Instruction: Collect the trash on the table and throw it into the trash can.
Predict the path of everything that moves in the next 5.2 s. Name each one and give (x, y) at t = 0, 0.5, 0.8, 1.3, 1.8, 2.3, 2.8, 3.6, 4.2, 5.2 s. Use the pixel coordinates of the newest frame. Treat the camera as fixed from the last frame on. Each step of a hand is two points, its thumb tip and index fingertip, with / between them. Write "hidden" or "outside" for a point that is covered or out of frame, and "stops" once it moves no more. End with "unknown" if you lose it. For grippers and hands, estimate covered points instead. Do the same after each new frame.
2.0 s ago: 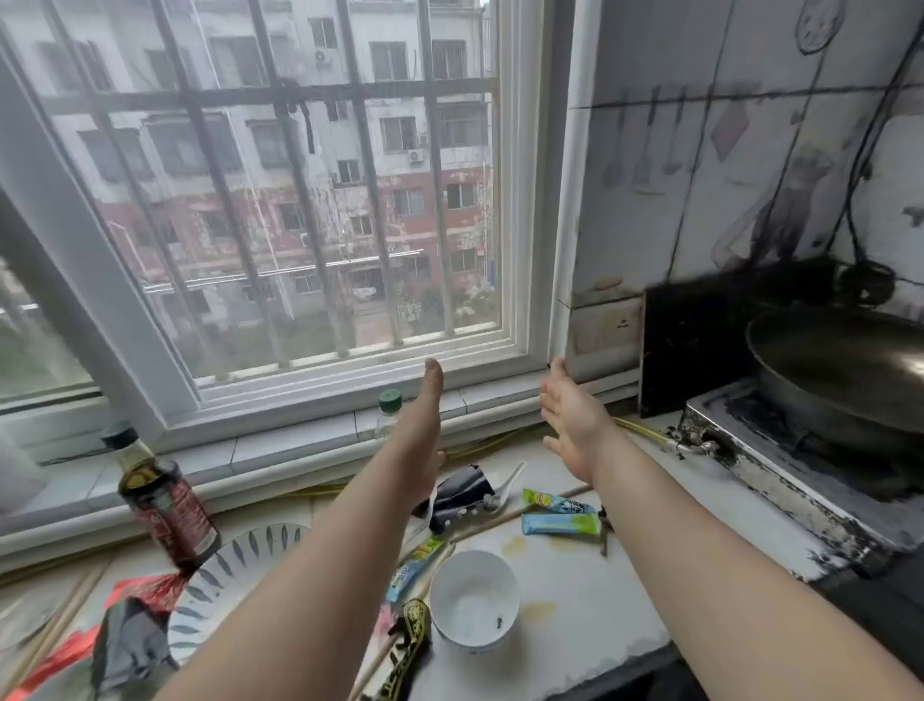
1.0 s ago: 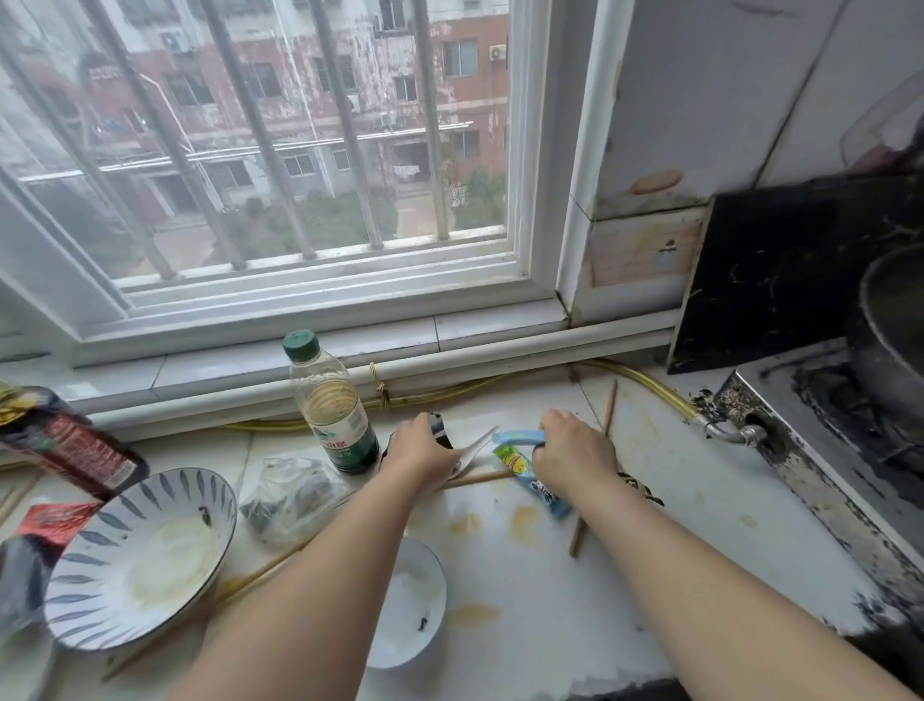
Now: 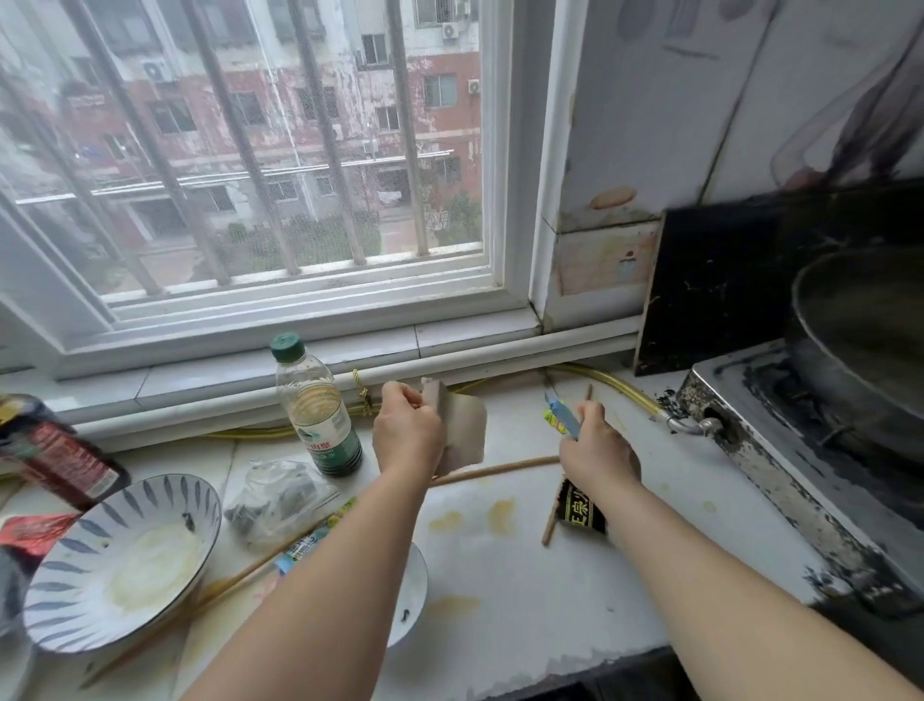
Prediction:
light blue and green wrapper: (564, 416) (585, 449) (504, 397) (275, 463) (302, 448) (255, 521) (245, 538) (203, 573) (210, 468) (220, 489)
green and blue printed wrapper: (556, 423) (576, 455) (494, 388) (282, 466) hidden hidden hidden hidden hidden (235, 484)
black and gold wrapper: (582, 507) (558, 494) (459, 441) (263, 536) (260, 523) hidden hidden hidden (169, 562) (224, 597)
dark pouch with grey back: (458, 426) (459, 455) (425, 467) (159, 494) (156, 449) (153, 408) (115, 434) (91, 459) (172, 498) outside
clear zip bag with dark scraps: (279, 500) (279, 500) (279, 500) (279, 500) (314, 497) (190, 441) (170, 459) (145, 493) (205, 577) (260, 659)
blue and green snack wrapper: (312, 541) (312, 541) (312, 541) (312, 541) (312, 541) (299, 560) (290, 563) hidden hidden hidden
long black and gold wrapper: (287, 646) (287, 646) (287, 646) (287, 646) (287, 646) (287, 646) (287, 646) (287, 646) (287, 646) (218, 547)
left hand: (414, 409)/(417, 400) (460, 430)/(441, 419) (397, 438)/(398, 427) (165, 478)/(152, 502) (263, 481)/(261, 470) (130, 404)/(134, 421) (93, 432)/(87, 443) (73, 456)/(51, 456) (166, 513)/(156, 527) (220, 575)/(213, 575)
right hand: (575, 437)/(579, 414) (593, 473)/(598, 473) (499, 429)/(502, 425) (250, 515)/(299, 482) (341, 477)/(331, 442) (316, 527)/(313, 514) (297, 548)/(303, 522) (261, 582)/(269, 560) (259, 483)/(266, 465) (250, 511)/(254, 503)

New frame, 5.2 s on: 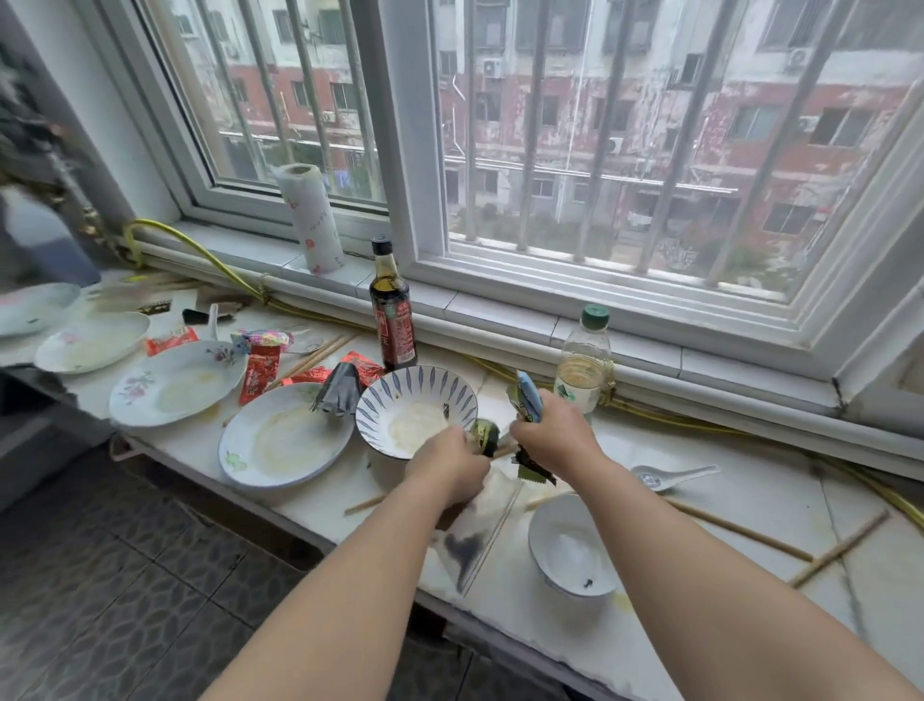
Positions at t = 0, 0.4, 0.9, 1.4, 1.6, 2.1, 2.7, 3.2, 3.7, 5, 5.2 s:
light blue and green wrapper: (528, 395) (444, 354) outside hidden hidden hidden outside outside hidden hidden hidden
green and blue printed wrapper: (517, 399) (430, 363) outside hidden hidden hidden outside outside hidden hidden hidden
black and gold wrapper: (533, 465) (435, 429) outside hidden hidden hidden outside outside hidden hidden hidden
dark pouch with grey back: (334, 416) (279, 433) outside hidden hidden hidden hidden outside hidden hidden hidden
clear zip bag with dark scraps: (474, 532) (382, 431) outside hidden hidden hidden hidden hidden hidden hidden hidden
long black and gold wrapper: (484, 437) (311, 357) outside hidden hidden hidden hidden outside hidden hidden hidden
left hand: (479, 456)/(474, 453) (318, 379)/(296, 364) outside unknown
right hand: (517, 424)/(523, 420) (418, 385)/(420, 383) outside unknown

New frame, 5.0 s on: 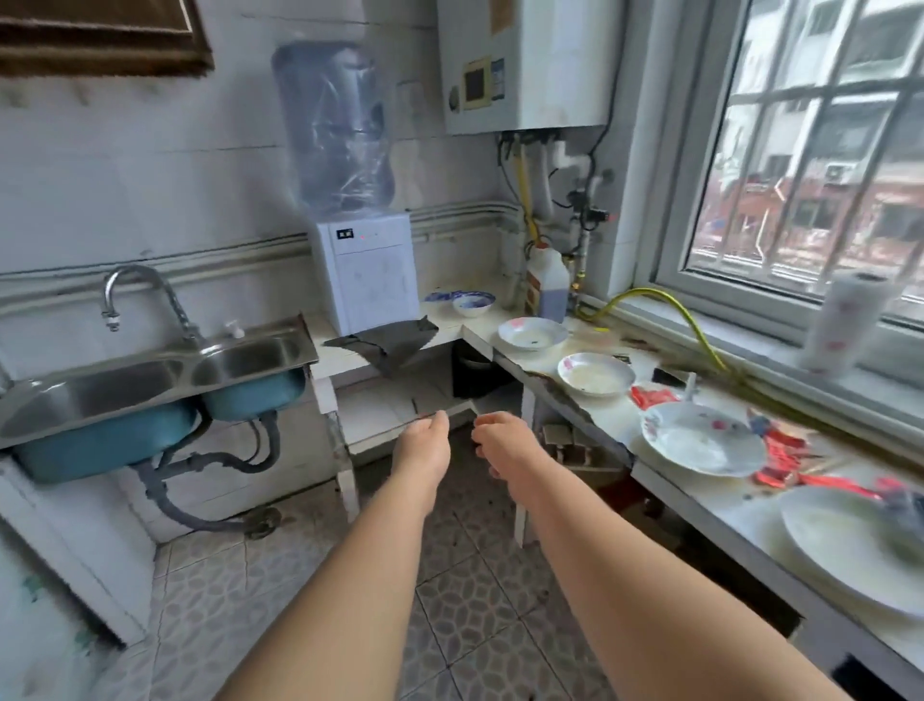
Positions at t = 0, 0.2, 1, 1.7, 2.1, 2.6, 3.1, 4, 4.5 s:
black and silver wrapper: hidden outside outside (915, 479) outside (895, 435) (839, 460) (858, 461) (876, 439)
red foil wrapper: (837, 486) (837, 486) (837, 486) (837, 486) (837, 486) (837, 486) (837, 486) (837, 486) (850, 451)
pink multicoloured wrapper: hidden hidden (787, 434) (787, 434) (787, 434) (787, 434) (803, 419) (821, 389) (816, 392)
left hand: (436, 410)/(435, 420) (575, 402)/(573, 416) (881, 445)/(881, 455) (804, 434)/(782, 417) (829, 435)/(798, 411) (805, 441)/(766, 399) (790, 401)/(789, 404) (810, 388)/(807, 388) (805, 387)/(815, 382)
right hand: (473, 432)/(468, 420) (610, 436)/(596, 420) outside/(919, 484) (896, 494)/outside (921, 480)/outside (891, 472)/(886, 459) (853, 482)/(847, 479) (880, 487)/(870, 485) (879, 465)/(885, 461)

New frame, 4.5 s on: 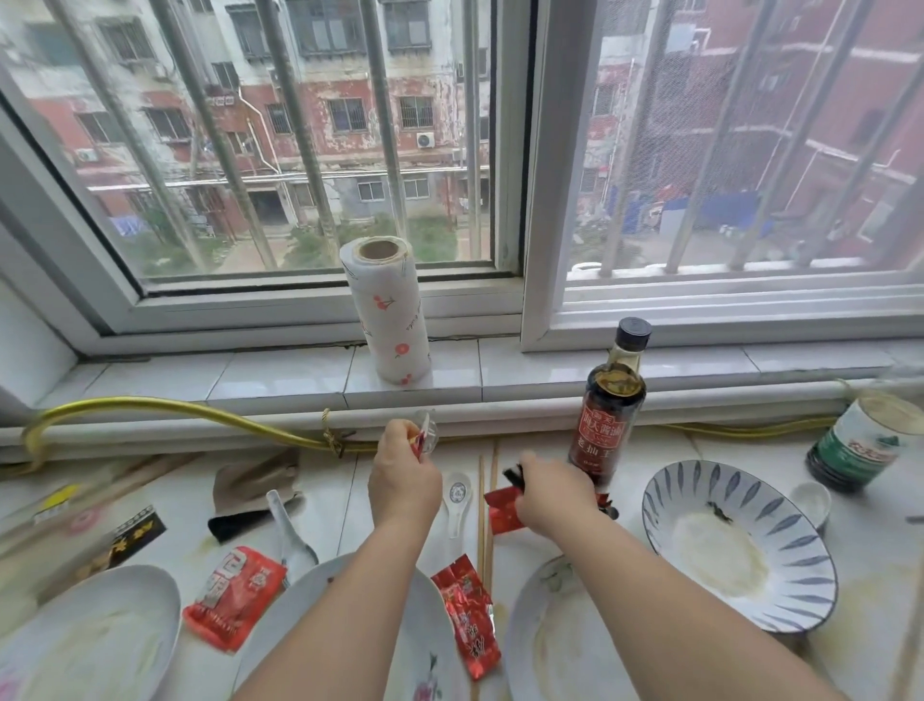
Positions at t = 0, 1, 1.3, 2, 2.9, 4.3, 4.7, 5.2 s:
black and silver wrapper: (515, 478) (526, 497) (496, 534) (473, 531) (364, 531) (321, 508) (205, 603) outside
red foil wrapper: (603, 504) (609, 515) (569, 528) (456, 566) (299, 549) (242, 509) (61, 675) hidden
red foil wrapper: (504, 509) (526, 525) (486, 566) (474, 579) (369, 581) (306, 553) (192, 686) outside
long red snack wrapper: (468, 614) (468, 614) (468, 614) (483, 597) (341, 579) (275, 544) (134, 696) outside
orange-red packet with white label: (234, 597) (234, 597) (234, 597) (234, 597) (258, 584) (182, 537) (90, 671) outside
pink multicoloured wrapper: (424, 438) (376, 452) (372, 440) (262, 500) (244, 527) (110, 495) outside hidden
clear wrapper with black end: (254, 499) (254, 499) (254, 499) (254, 499) (282, 516) (179, 479) (47, 591) outside
left hand: (412, 450)/(419, 438) (364, 460)/(369, 461) (361, 449)/(367, 450) (246, 515)/(250, 502) (246, 546)/(233, 554) (121, 518)/(105, 510) outside unknown
right hand: (527, 491)/(524, 475) (541, 510)/(534, 489) (483, 532)/(484, 517) (447, 525)/(453, 517) (328, 513)/(340, 506) (276, 490)/(294, 484) (130, 585)/(158, 575) outside

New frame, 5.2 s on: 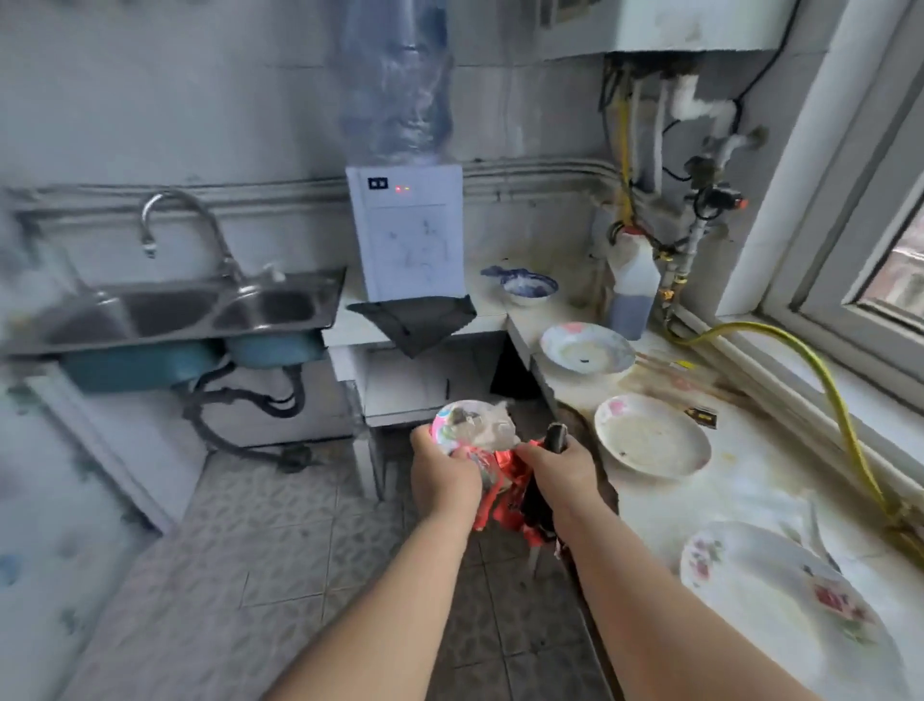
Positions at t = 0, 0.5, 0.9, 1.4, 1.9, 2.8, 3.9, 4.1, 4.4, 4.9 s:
black and silver wrapper: (543, 487) (100, 626) outside outside outside hidden hidden hidden hidden hidden
red foil wrapper: (510, 465) (46, 621) outside outside outside hidden hidden hidden hidden hidden
red foil wrapper: (528, 530) (93, 690) outside hidden hidden hidden hidden hidden hidden hidden
long red snack wrapper: (508, 506) (63, 676) outside outside outside hidden hidden hidden hidden hidden
orange-red packet with white label: (484, 489) (12, 697) outside hidden hidden hidden hidden hidden hidden hidden
pink multicoloured wrapper: (449, 425) outside outside outside outside hidden hidden hidden hidden hidden
clear wrapper with black end: (488, 426) outside outside outside outside hidden hidden hidden hidden hidden
left hand: (449, 448)/(439, 438) outside outside outside outside outside (367, 369)/(377, 394) (441, 368)/(442, 389) (509, 356)/(515, 369) (546, 318)/(549, 327)
right hand: (516, 447)/(530, 457) (46, 592)/(72, 595) outside outside outside outside (444, 389)/(443, 398) (523, 398)/(519, 412) (580, 387)/(587, 396) (603, 357)/(603, 358)

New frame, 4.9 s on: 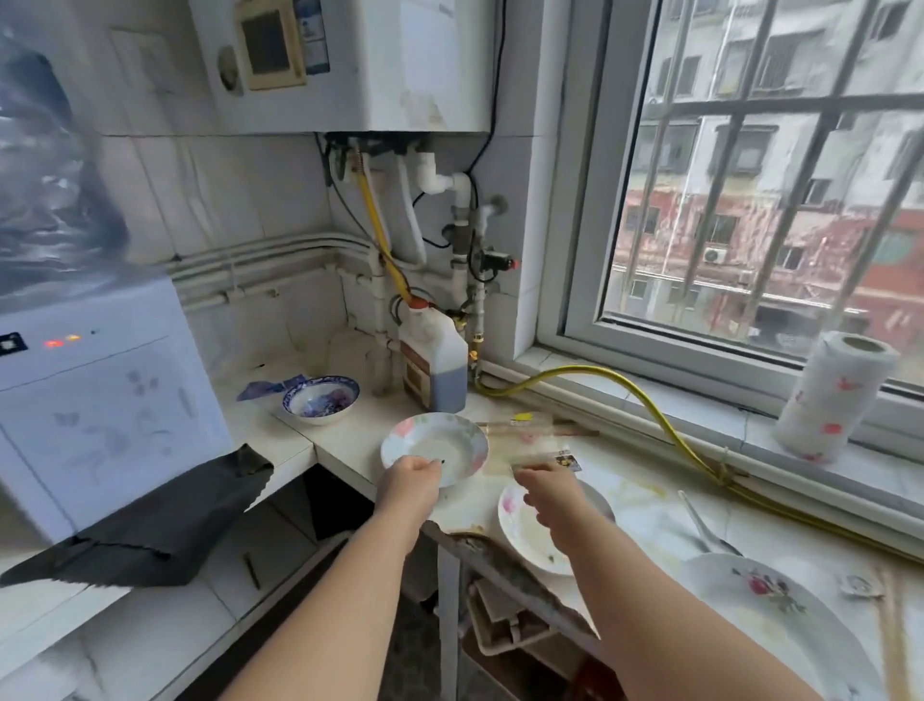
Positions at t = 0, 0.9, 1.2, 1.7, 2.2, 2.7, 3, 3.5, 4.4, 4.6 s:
clear bag with yellow and black labels: (534, 444) (534, 444) (525, 453) (486, 368) (365, 338) (338, 381) hidden hidden (410, 385) (432, 393)
blue candy wrapper: (269, 387) (269, 387) (269, 387) (269, 387) (269, 387) (266, 386) (273, 392) (267, 361) (349, 353) (373, 364)
blue and pink candy wrapper: (326, 400) (326, 400) (326, 400) (326, 400) (326, 400) (326, 400) (314, 408) (314, 414) (405, 348) (433, 356)
left hand: (432, 456)/(433, 461) (486, 416)/(486, 413) (486, 408)/(490, 405) (460, 390)/(458, 390) (327, 353)/(333, 351) (284, 383)/(274, 386) (284, 390)/(276, 381) (273, 360)/(275, 373) (350, 359)/(351, 367) (373, 370)/(372, 380)
right hand: (518, 474)/(514, 472) (539, 442)/(555, 436) (551, 458)/(558, 453) (501, 377)/(498, 367) (364, 328)/(374, 329) (335, 363)/(342, 351) (313, 401)/(320, 388) (321, 403)/(326, 395) (409, 347)/(409, 354) (435, 355)/(433, 363)

